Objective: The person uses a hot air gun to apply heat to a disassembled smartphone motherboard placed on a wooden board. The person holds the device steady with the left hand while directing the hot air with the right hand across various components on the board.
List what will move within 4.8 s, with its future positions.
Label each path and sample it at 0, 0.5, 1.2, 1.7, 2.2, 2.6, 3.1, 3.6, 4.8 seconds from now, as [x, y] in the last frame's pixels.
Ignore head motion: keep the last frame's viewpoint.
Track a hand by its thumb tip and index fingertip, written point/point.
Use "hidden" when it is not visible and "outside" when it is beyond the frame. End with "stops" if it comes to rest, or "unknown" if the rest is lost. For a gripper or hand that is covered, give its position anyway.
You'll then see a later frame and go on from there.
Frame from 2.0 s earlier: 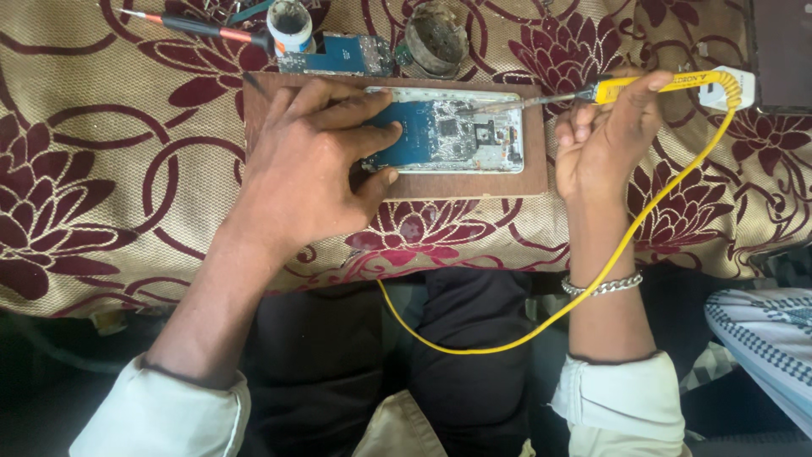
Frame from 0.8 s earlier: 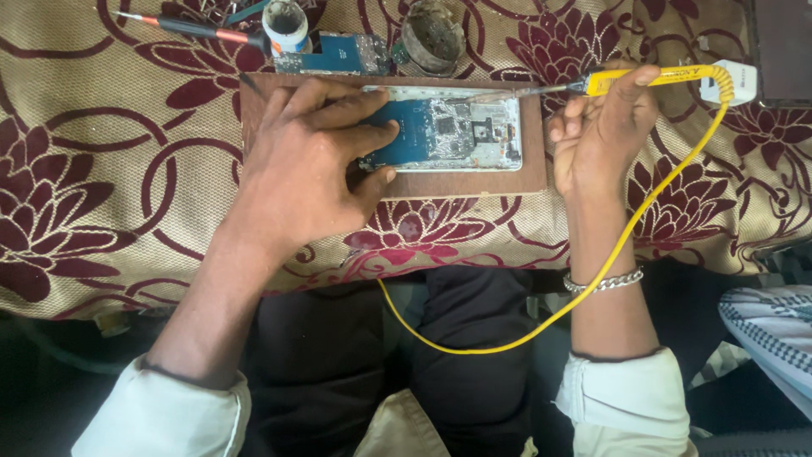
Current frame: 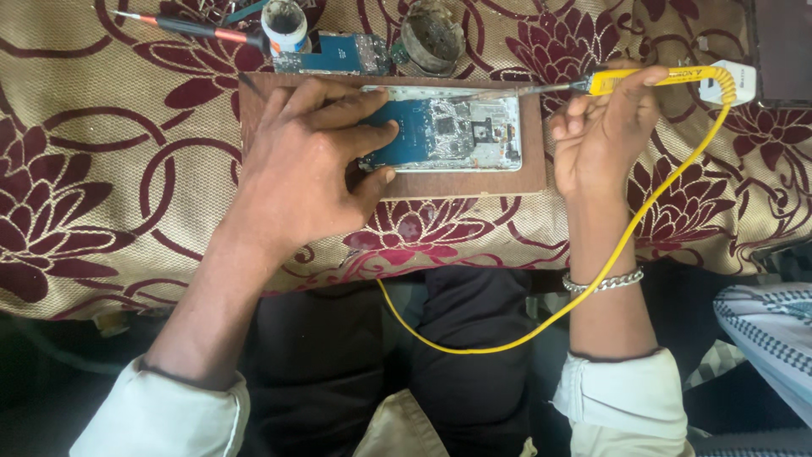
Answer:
right hand: [667, 72]/[611, 76] [658, 74]/[602, 77] [660, 75]/[603, 70] [664, 73]/[604, 70] [661, 69]/[600, 72] [689, 68]/[624, 82] [679, 65]/[621, 94] [666, 72]/[613, 82] [665, 75]/[610, 85]

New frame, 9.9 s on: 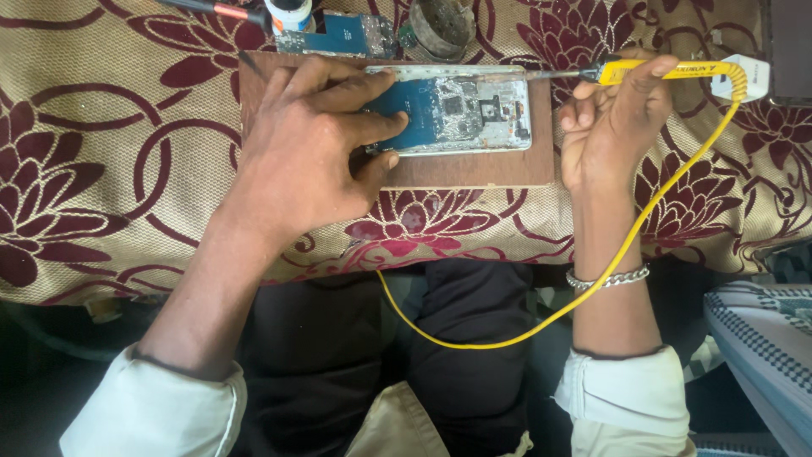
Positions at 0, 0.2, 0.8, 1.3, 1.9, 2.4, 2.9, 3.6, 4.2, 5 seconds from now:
right hand: [675, 65]/[620, 71] [673, 62]/[619, 71] [673, 62]/[617, 61] [678, 65]/[621, 65] [677, 65]/[618, 61] [683, 66]/[626, 69] [675, 61]/[619, 64] [696, 62]/[639, 73] [676, 60]/[621, 69] [701, 61]/[637, 70]

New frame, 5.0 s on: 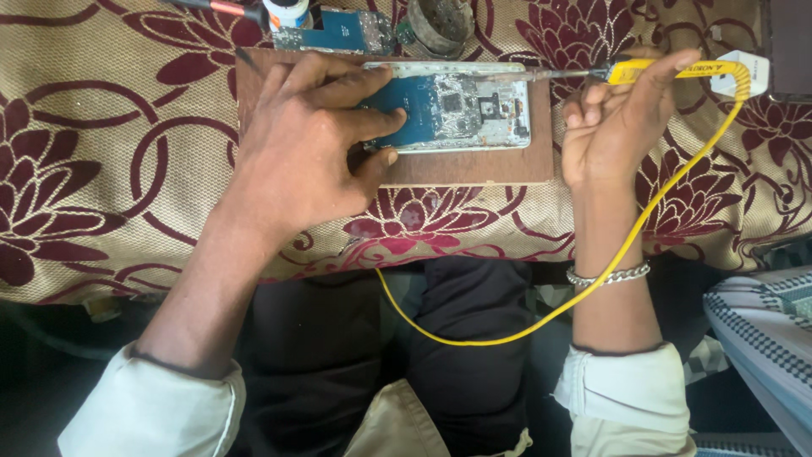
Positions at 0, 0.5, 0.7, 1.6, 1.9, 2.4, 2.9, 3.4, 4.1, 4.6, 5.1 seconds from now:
right hand: [702, 57]/[637, 67] [685, 59]/[628, 66] [678, 59]/[623, 61] [686, 61]/[637, 70] [683, 59]/[626, 68] [696, 65]/[633, 64] [685, 61]/[628, 67] [704, 60]/[637, 62] [683, 62]/[625, 66] [702, 62]/[641, 65] [677, 63]/[621, 63]

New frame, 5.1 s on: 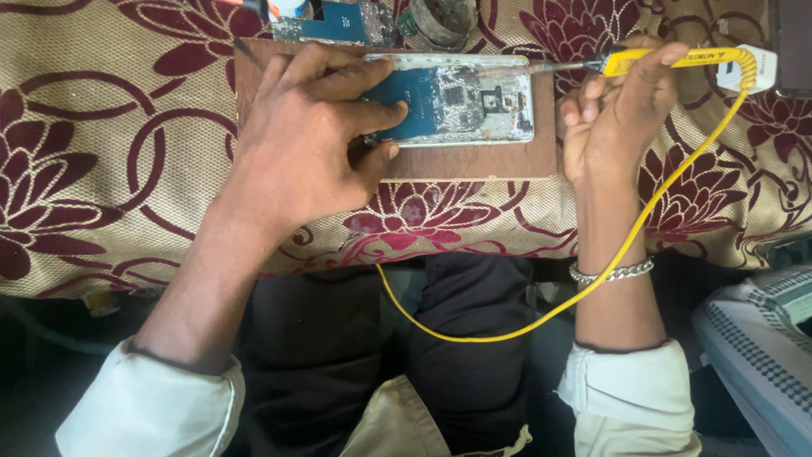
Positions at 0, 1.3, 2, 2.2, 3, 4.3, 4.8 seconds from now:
left hand: [386, 150]/[398, 112] [386, 147]/[397, 112] [385, 150]/[395, 112] [384, 151]/[396, 112] [383, 152]/[396, 112] [396, 160]/[398, 80] [396, 162]/[396, 91]
right hand: [684, 57]/[626, 57] [683, 53]/[624, 54] [694, 56]/[633, 59] [682, 56]/[626, 63] [691, 57]/[637, 64] [718, 53]/[644, 53] [710, 55]/[636, 52]

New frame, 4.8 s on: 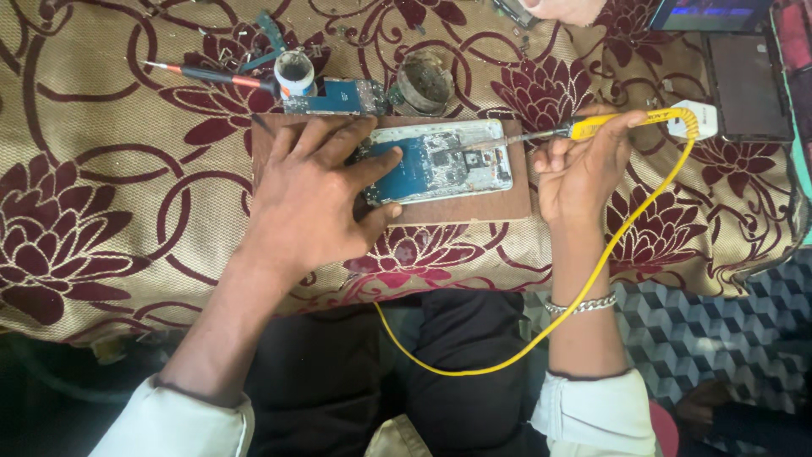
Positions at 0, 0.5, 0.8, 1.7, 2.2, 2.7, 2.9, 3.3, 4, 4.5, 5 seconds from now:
yellow soldering iron: [584, 128] [581, 127] [581, 126] [580, 128] [580, 127] [584, 130] [582, 130] [586, 130] [573, 129] [568, 128] [566, 129]
right hand: [646, 120]/[589, 116] [644, 119]/[587, 118] [643, 116]/[587, 115] [641, 114]/[585, 116] [641, 113]/[584, 117] [646, 115]/[592, 117] [646, 115]/[590, 118] [650, 117]/[593, 118] [624, 112]/[576, 121] [614, 112]/[571, 117] [606, 111]/[567, 118]

